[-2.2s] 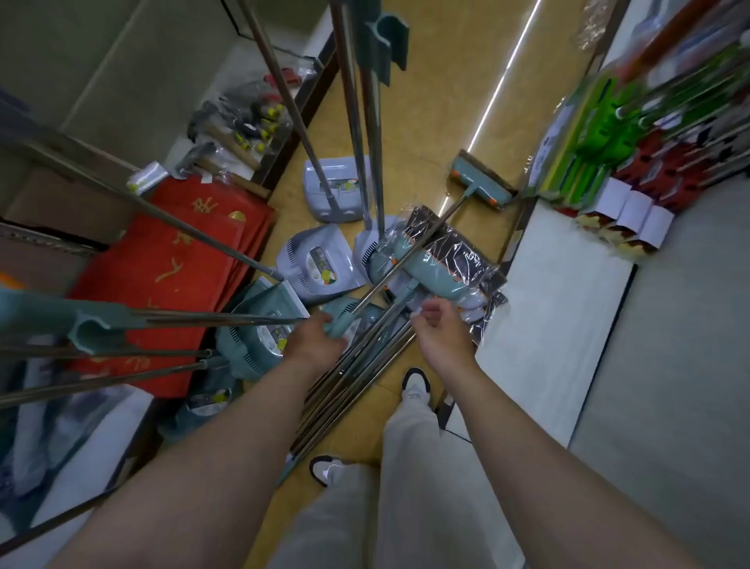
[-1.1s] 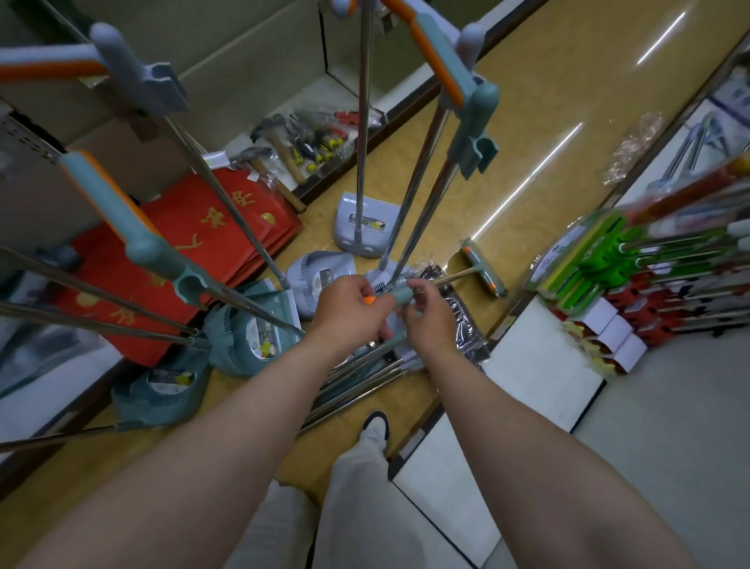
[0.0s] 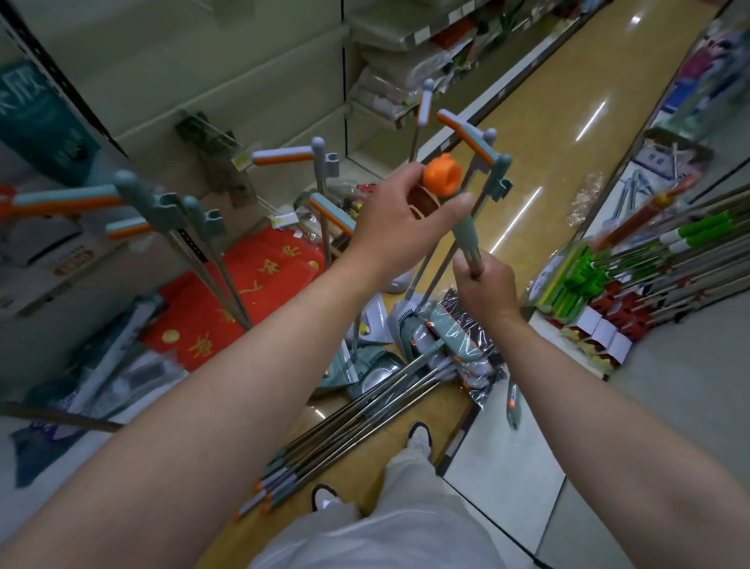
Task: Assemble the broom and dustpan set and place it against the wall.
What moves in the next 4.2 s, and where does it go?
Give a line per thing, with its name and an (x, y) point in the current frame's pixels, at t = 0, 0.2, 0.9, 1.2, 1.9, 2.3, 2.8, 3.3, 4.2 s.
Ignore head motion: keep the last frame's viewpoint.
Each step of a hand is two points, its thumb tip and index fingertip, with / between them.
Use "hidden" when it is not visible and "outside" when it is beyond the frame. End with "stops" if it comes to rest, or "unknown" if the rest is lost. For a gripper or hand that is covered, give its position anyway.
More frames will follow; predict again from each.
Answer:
teal broom with orange tip: (478, 276) (470, 289) (386, 298) (342, 295) (314, 310) (272, 302) (209, 295) (190, 266) (177, 216)
teal long-handled dustpan: (336, 366) (336, 366) (336, 366) (307, 357) (302, 363) (290, 411) (302, 435) (312, 406) (318, 392)
left hand: (465, 198)/(443, 205) (420, 236)/(405, 239) (238, 285)/(225, 305) (231, 276)/(216, 277) (230, 271)/(214, 285) (195, 254)/(173, 271) (187, 249)/(181, 221) (174, 206)/(173, 188) (81, 107)/(92, 73)
right hand: (459, 258)/(468, 279) (442, 249)/(457, 275) (353, 254)/(366, 281) (309, 244)/(327, 269) (285, 249)/(307, 283) (219, 223)/(254, 260) (139, 205)/(162, 220) (127, 144)/(163, 165) (176, 218)/(170, 239)

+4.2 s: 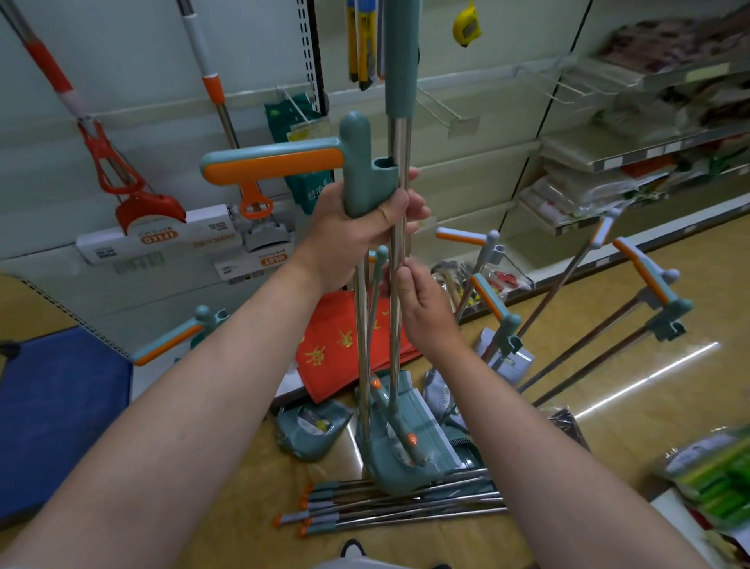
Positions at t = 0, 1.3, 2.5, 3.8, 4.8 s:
teal broom with orange tip: (397, 264) (456, 277) outside hidden outside
teal long-handled dustpan: (404, 443) (460, 487) outside outside outside
left hand: (399, 197)/(409, 180) (503, 184)/(499, 183) outside unknown
right hand: (398, 266)/(384, 277) (454, 281)/(435, 283) outside outside outside

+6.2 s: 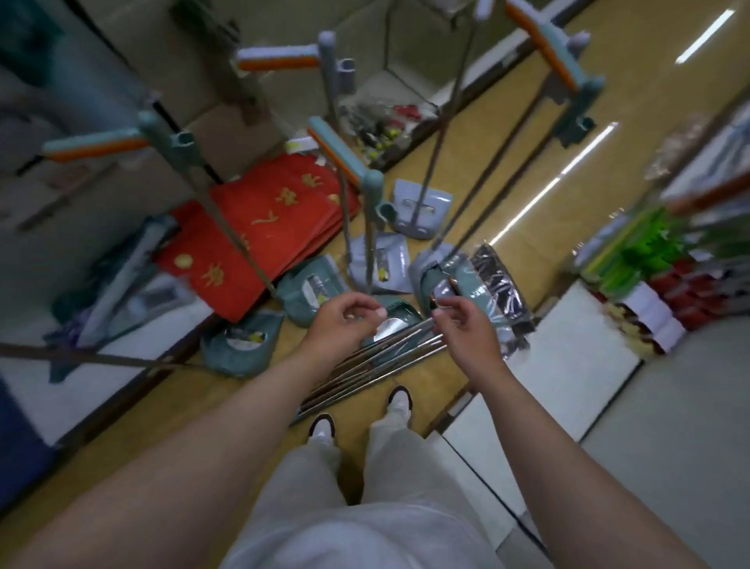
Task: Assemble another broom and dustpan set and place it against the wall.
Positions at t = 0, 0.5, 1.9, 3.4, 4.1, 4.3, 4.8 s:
teal broom with orange tip: (381, 348) (381, 348) (403, 337) (312, 254) (240, 240) (184, 266) (131, 301)
teal long-handled dustpan: (241, 343) (241, 343) (241, 343) (241, 343) (241, 343) (241, 343) (85, 426)
left hand: (382, 313)/(380, 309) (312, 331)/(311, 331) (403, 317)/(404, 318) (346, 275)/(344, 278) (251, 326)/(245, 313) (72, 335)/(67, 346) outside
right hand: (434, 310)/(434, 302) (381, 308)/(382, 304) (421, 328)/(418, 321) (395, 307)/(394, 291) (148, 259)/(169, 267) (101, 284)/(122, 288) (52, 323)/(66, 328)

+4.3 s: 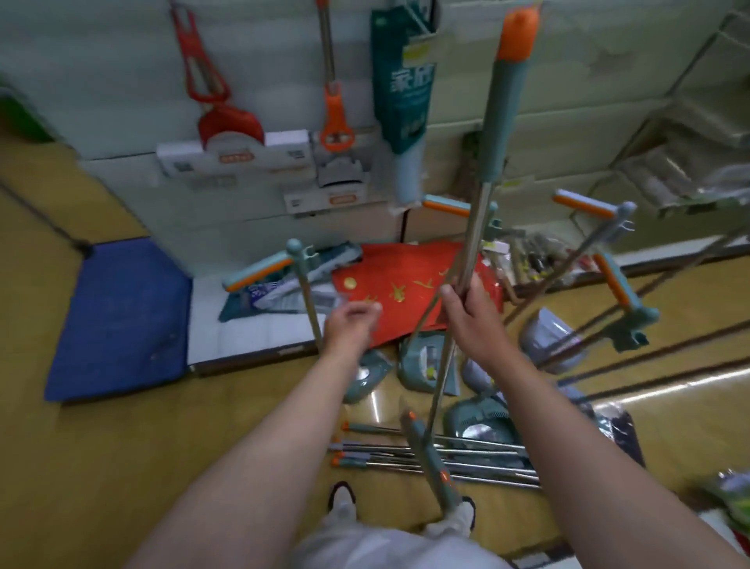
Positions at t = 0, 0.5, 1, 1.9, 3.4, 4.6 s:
teal broom with orange tip: (459, 299) (378, 300) (361, 296) (339, 298) (320, 286) (368, 284)
teal long-handled dustpan: (366, 375) (327, 368) (310, 362) (317, 409) (315, 432) (349, 431)
left hand: (372, 306)/(365, 311) (318, 277)/(306, 268) (332, 277)/(328, 277) (327, 243)/(328, 231) (337, 221)/(336, 242) (438, 218)/(423, 232)
right hand: (440, 289)/(446, 297) (370, 294)/(377, 301) (358, 294)/(361, 300) (335, 298)/(341, 303) (309, 317)/(316, 260) (370, 313)/(375, 282)

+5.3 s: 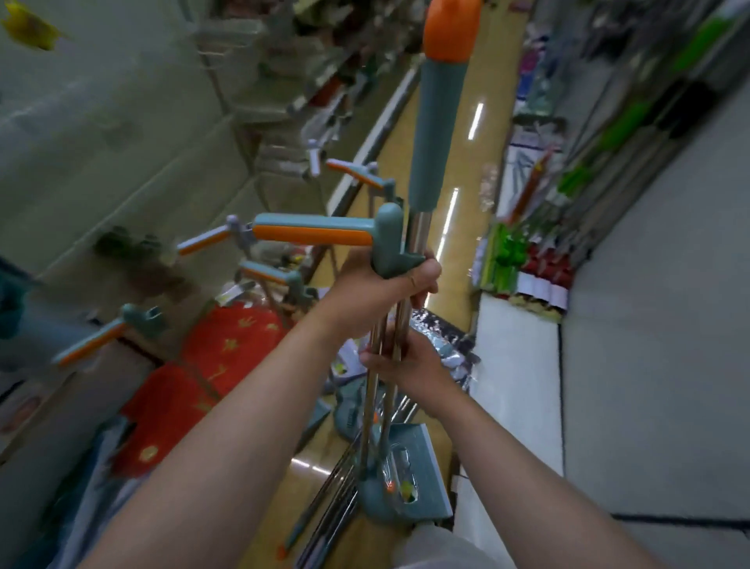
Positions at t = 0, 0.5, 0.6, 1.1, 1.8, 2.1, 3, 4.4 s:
teal broom with orange tip: (402, 317) (658, 453) outside outside hidden hidden hidden outside
teal long-handled dustpan: (402, 475) (504, 535) outside outside hidden hidden hidden outside
left hand: (437, 266)/(429, 269) (712, 424)/(688, 398) outside outside unknown
right hand: (363, 359)/(370, 351) (522, 408)/(533, 405) (547, 448)/(557, 447) outside outside outside outside outside

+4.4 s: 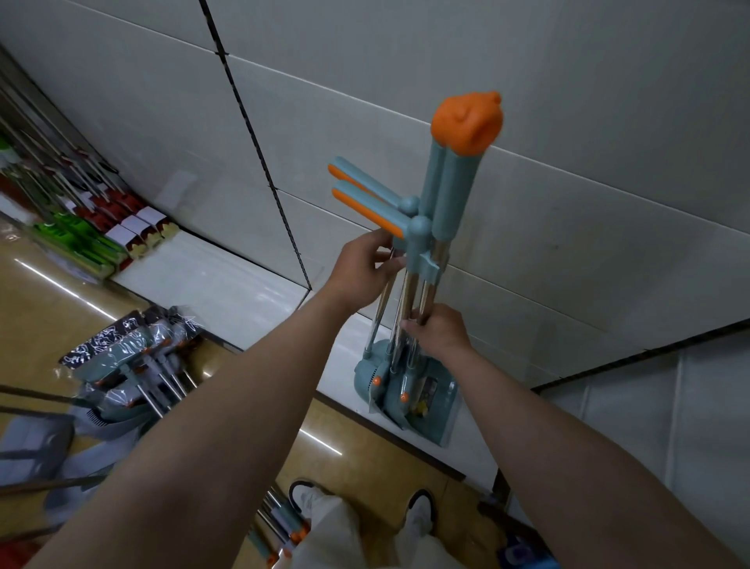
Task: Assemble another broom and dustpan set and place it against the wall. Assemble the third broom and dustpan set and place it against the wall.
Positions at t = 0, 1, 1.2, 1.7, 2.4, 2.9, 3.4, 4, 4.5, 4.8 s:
teal broom with orange tip: (409, 293) (398, 272) (395, 276) (395, 276) hidden hidden hidden hidden hidden hidden
teal broom with orange tip: (425, 305) (429, 297) (431, 303) (390, 326) hidden hidden hidden hidden hidden hidden
teal long-handled dustpan: (422, 401) (402, 386) (391, 388) (328, 401) hidden hidden hidden hidden hidden hidden
teal broom with orange tip: (152, 401) (152, 401) (152, 401) (152, 401) (152, 401) (152, 401) (152, 401) (139, 399) (82, 413) outside
left hand: (398, 258)/(402, 243) (385, 254)/(381, 230) (375, 266)/(373, 241) (239, 294)/(236, 279) (32, 412)/(29, 408) (92, 367)/(91, 369) (140, 395)/(135, 402) (127, 398)/(134, 399) (61, 383)/(65, 381) outside
right hand: (402, 319)/(406, 320) (410, 321)/(415, 346) (405, 328)/(406, 354) (269, 322)/(270, 324) (93, 377)/(97, 372) (116, 354)/(120, 353) (138, 367)/(138, 366) (140, 389)/(119, 392) (98, 376)/(76, 381) (59, 384)/(59, 387)

